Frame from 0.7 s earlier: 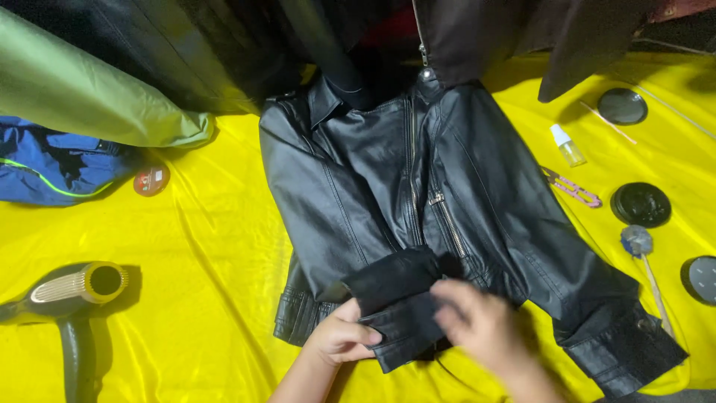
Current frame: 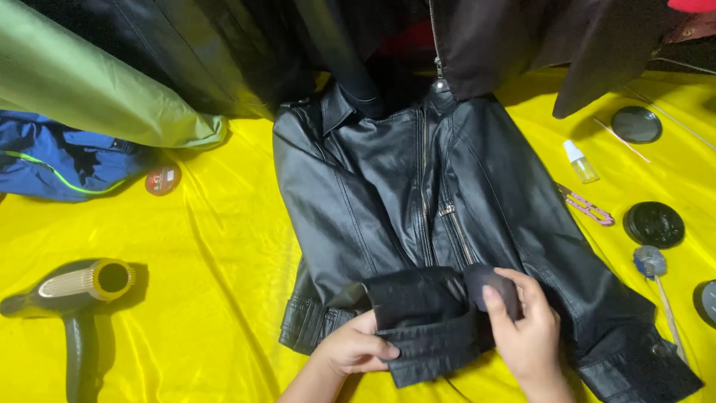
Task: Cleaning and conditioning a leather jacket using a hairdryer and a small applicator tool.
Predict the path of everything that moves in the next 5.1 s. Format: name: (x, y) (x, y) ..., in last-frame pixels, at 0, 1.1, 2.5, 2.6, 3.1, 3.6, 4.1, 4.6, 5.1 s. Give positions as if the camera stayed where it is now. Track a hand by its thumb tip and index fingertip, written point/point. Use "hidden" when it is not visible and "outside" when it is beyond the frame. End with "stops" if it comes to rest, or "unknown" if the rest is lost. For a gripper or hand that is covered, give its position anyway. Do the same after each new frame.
dark gray sponge pad: (490, 289) (416, 322) (462, 298) (459, 293) (438, 293) (401, 311) (419, 314) (425, 322) (459, 306)
left hand: (393, 354)/(420, 313) (394, 354)/(414, 293) (363, 296)/(379, 285) (364, 296)/(380, 288) (365, 286)/(393, 280) (359, 282)/(379, 283) (357, 277)/(377, 279) (352, 269)/(368, 269) (379, 340)/(396, 294)
right hand: (485, 292)/(498, 274) (453, 322)/(421, 307) (465, 312)/(477, 293) (458, 307)/(466, 286) (440, 299)/(435, 271) (401, 312)/(398, 292) (410, 314)/(418, 288) (421, 333)/(429, 304) (460, 304)/(467, 282)

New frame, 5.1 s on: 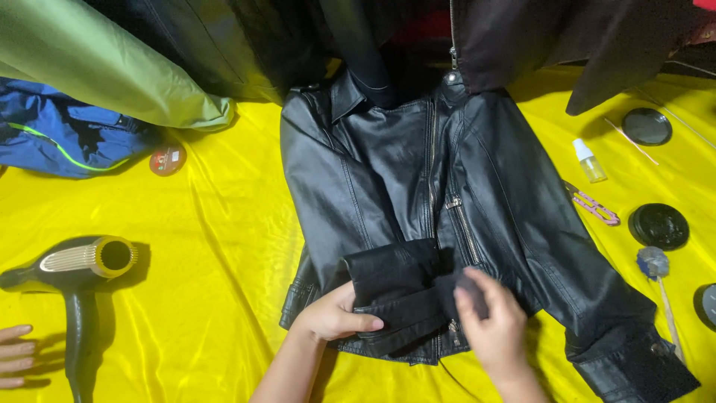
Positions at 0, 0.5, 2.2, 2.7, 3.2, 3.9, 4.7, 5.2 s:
dark gray sponge pad: (461, 294) (467, 301) (627, 173) stops
small clear spray bottle with white top: (588, 161) (588, 161) (588, 161) (583, 149) (573, 155) (413, 284) (387, 288) (415, 273)
left hand: (381, 325)/(399, 281) (378, 320)/(394, 275) (349, 297)/(354, 273) (373, 297)/(375, 271) (382, 294)/(386, 268) (366, 286)/(394, 264) (370, 321)/(395, 271) (366, 312)/(399, 264)
right hand: (461, 293)/(470, 272) (465, 304)/(469, 281) (639, 154)/(648, 155) (580, 148)/(592, 150) (566, 157)/(583, 149) (392, 282)/(413, 286) (372, 280)/(394, 285) (398, 264)/(421, 274)

